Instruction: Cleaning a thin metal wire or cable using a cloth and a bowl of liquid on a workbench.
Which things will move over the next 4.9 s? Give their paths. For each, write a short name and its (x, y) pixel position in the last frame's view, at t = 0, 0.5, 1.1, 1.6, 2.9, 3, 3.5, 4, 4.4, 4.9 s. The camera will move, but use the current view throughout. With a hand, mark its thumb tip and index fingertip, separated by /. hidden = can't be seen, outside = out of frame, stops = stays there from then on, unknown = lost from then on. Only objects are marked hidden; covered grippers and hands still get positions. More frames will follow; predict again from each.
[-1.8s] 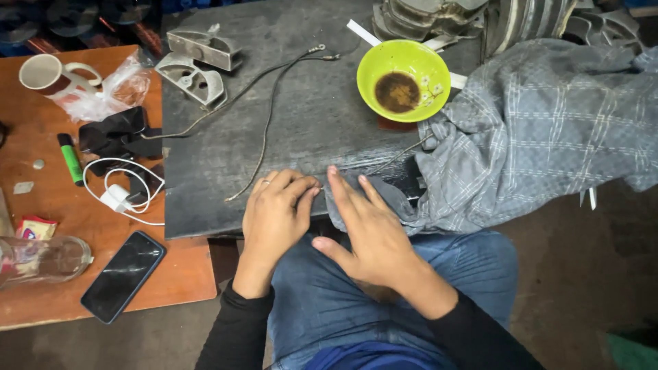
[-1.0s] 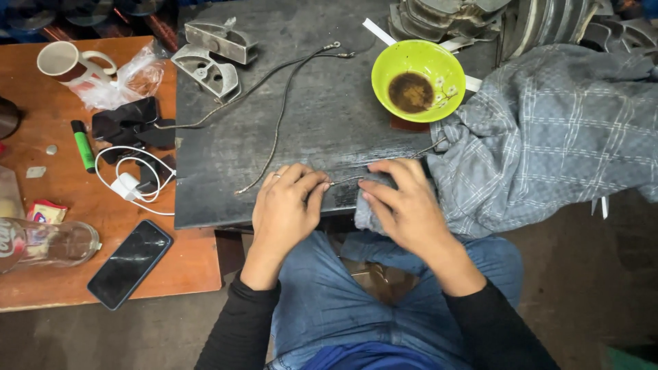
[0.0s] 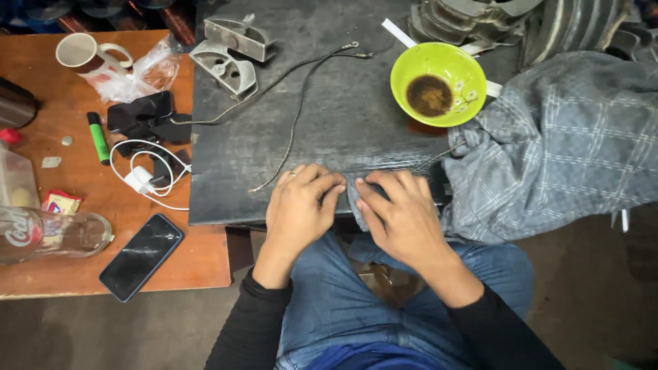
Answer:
thin braided metal wire with ring terminal: (419, 166) (414, 172) (393, 177) (376, 182) (394, 179) (376, 183) (400, 184) (386, 189) (390, 199) (399, 199)
gray plaid shirt used as a cloth: (560, 144) (560, 144) (575, 148) (583, 146) (593, 140) (595, 142) (608, 141) (612, 135) (597, 141) (607, 144)
left hand: (342, 190)/(344, 185) (342, 188)/(343, 182) (342, 188)/(344, 184) (342, 187)/(343, 184) (343, 188)/(343, 185) (342, 189)/(342, 185) (335, 193)/(336, 192) (324, 199)/(324, 198) (326, 201)/(326, 198) (327, 198)/(321, 180)
right hand: (360, 204)/(356, 191) (356, 223)/(353, 186) (328, 235)/(353, 185) (363, 221)/(389, 175) (418, 198)/(460, 151) (377, 209)/(424, 157) (445, 191)/(467, 154) (458, 174)/(449, 170) (417, 187)/(433, 187) (477, 171)/(483, 196)

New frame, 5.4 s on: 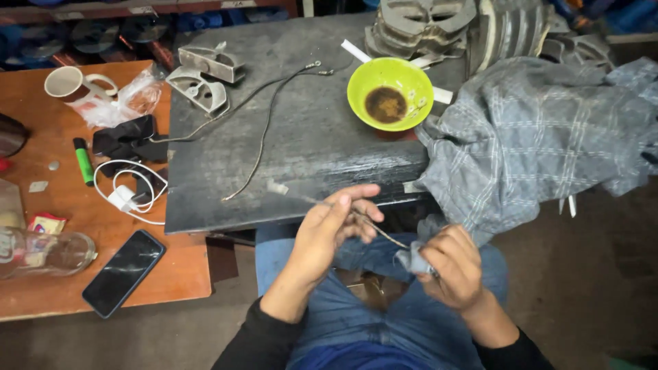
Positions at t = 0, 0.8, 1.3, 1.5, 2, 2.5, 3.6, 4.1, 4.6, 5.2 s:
thin braided metal wire with ring terminal: (360, 216) (360, 250) (363, 254) (362, 259) (368, 272) (371, 231) (374, 237) (351, 248) (379, 246) (344, 248)
gray plaid shirt used as a cloth: (535, 139) (513, 138) (505, 133) (507, 134) (505, 134) (519, 137) (516, 139) (511, 136) (518, 139) (521, 140)
left hand: (348, 196)/(377, 191) (318, 221)/(384, 272) (325, 215)/(388, 285) (359, 212)/(395, 274) (383, 228)/(385, 262) (369, 234)/(378, 252) (368, 248)/(374, 234) (343, 255)/(346, 253) (375, 263)/(382, 252) (330, 246)/(341, 253)
right hand: (420, 274)/(423, 254) (432, 233)/(424, 218) (439, 227)/(421, 227) (410, 229)/(396, 221) (391, 224)/(388, 220) (393, 210)/(390, 202) (394, 209)/(390, 212) (383, 228)/(407, 243) (397, 198)/(398, 226) (425, 208)/(415, 226)

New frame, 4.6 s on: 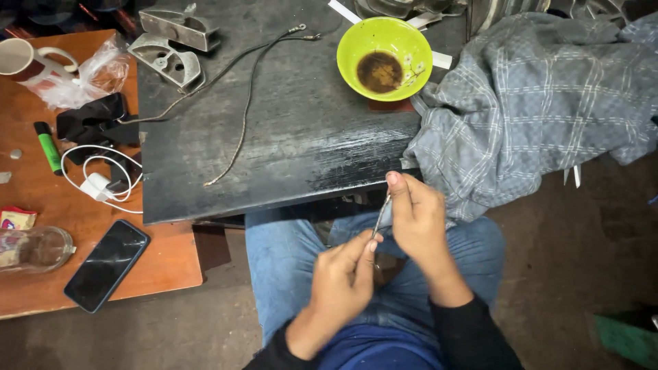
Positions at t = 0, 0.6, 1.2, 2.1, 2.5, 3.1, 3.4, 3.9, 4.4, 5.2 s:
thin braided metal wire with ring terminal: (376, 228) (339, 231) (353, 219) (329, 210) (402, 195) (438, 153) (440, 163) (433, 158) (429, 155) (435, 143)
gray plaid shirt used as a cloth: (529, 105) (532, 106) (530, 105) (547, 104) (567, 99) (592, 98) (579, 102) (577, 97) (575, 97) (571, 102)
left hand: (372, 247)/(379, 234) (324, 231)/(336, 237) (340, 221)/(351, 218) (316, 220)/(331, 218) (390, 205)/(404, 204) (447, 153)/(448, 156) (442, 170)/(443, 169) (425, 161)/(429, 161) (420, 168)/(428, 154) (419, 155)/(423, 152)
right hand: (394, 176)/(395, 206) (424, 185)/(413, 204) (384, 229)/(373, 220) (449, 161)/(433, 143) (494, 140)/(498, 139) (475, 128)/(473, 101) (473, 117)/(459, 137) (468, 125)/(468, 145) (461, 122)/(460, 139) (520, 100)/(481, 101)

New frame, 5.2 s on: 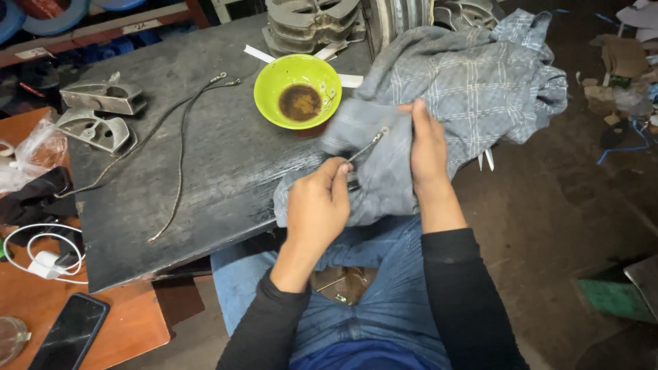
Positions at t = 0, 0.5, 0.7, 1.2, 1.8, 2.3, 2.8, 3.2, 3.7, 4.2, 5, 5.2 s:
thin braided metal wire with ring terminal: (355, 157) (382, 153) (387, 171) (399, 221) (404, 217) (398, 221) (400, 226) (402, 224) hidden hidden (343, 134) (348, 148)
gray plaid shirt used as a cloth: (458, 101) (461, 93) (459, 94) (463, 99) (465, 99) (467, 104) (465, 109) (466, 103) (467, 106) (463, 101) (466, 105) (470, 112)
left hand: (342, 170)/(348, 167) (380, 160)/(386, 173) (386, 168)/(386, 175) (381, 138)/(388, 120) (375, 131)/(376, 123) (376, 135)/(374, 130) (371, 126)/(364, 123) (374, 123)/(362, 123) (361, 124)/(351, 124) (356, 118)/(347, 118) (303, 123)/(295, 123) (313, 128)/(305, 133)
right hand: (420, 106)/(393, 111) (394, 127)/(386, 126) (400, 116)/(389, 124) (389, 119)/(379, 114) (385, 134)/(386, 110) (389, 120)/(377, 121) (380, 127)/(367, 118) (373, 136)/(369, 118) (369, 128)/(354, 130) (374, 131)/(365, 131) (390, 150)/(381, 152) (367, 162)/(355, 163)

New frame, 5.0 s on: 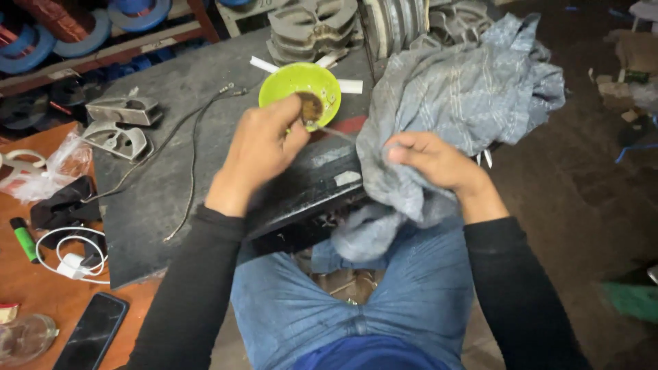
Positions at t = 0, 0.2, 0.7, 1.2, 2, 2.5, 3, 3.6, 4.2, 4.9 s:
thin braided metal wire with ring terminal: (341, 135) (346, 148) (337, 169) (325, 204) (286, 196) (306, 190) (305, 199) (302, 211) (242, 223) hidden
gray plaid shirt used as a cloth: (458, 103) (459, 109) (447, 109) (429, 111) (390, 119) (417, 119) (417, 115) (429, 115) (434, 113) (423, 118)
left hand: (302, 125)/(296, 126) (313, 130)/(305, 135) (283, 157)/(293, 156) (285, 218)/(285, 238) (284, 198)/(280, 192) (307, 190)/(304, 187) (319, 190)/(303, 198) (233, 202)/(213, 214) (201, 223)/(178, 236) (329, 177)/(315, 191)
right hand: (388, 150)/(380, 152) (366, 161)/(354, 162) (361, 181)/(348, 171) (370, 199)/(373, 197) (297, 192)/(280, 182) (315, 193)/(300, 176) (324, 206)/(309, 189) (356, 217)/(343, 202) (431, 158)/(434, 134) (337, 197)/(337, 182)

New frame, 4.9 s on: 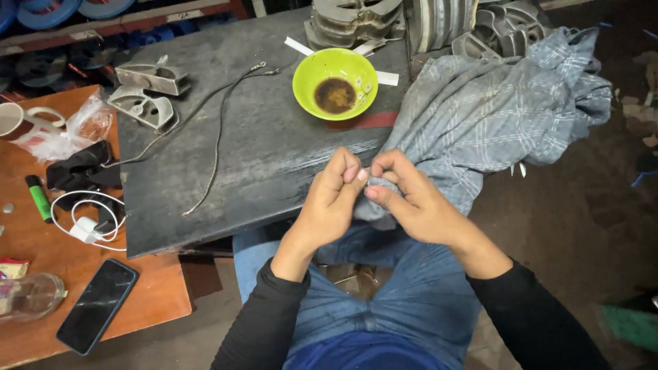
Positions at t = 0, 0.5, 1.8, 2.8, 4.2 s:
thin braided metal wire with ring terminal: hidden hidden (333, 223) (377, 197) (373, 190)
left hand: (365, 170)/(350, 182) (382, 201)/(370, 221) (259, 209)/(237, 225) (355, 250)/(375, 253) (310, 258)/(360, 255)
right hand: (370, 191)/(371, 176) (394, 183)/(392, 171) (355, 204)/(339, 195) (384, 181)/(382, 178) (436, 107)/(348, 95)

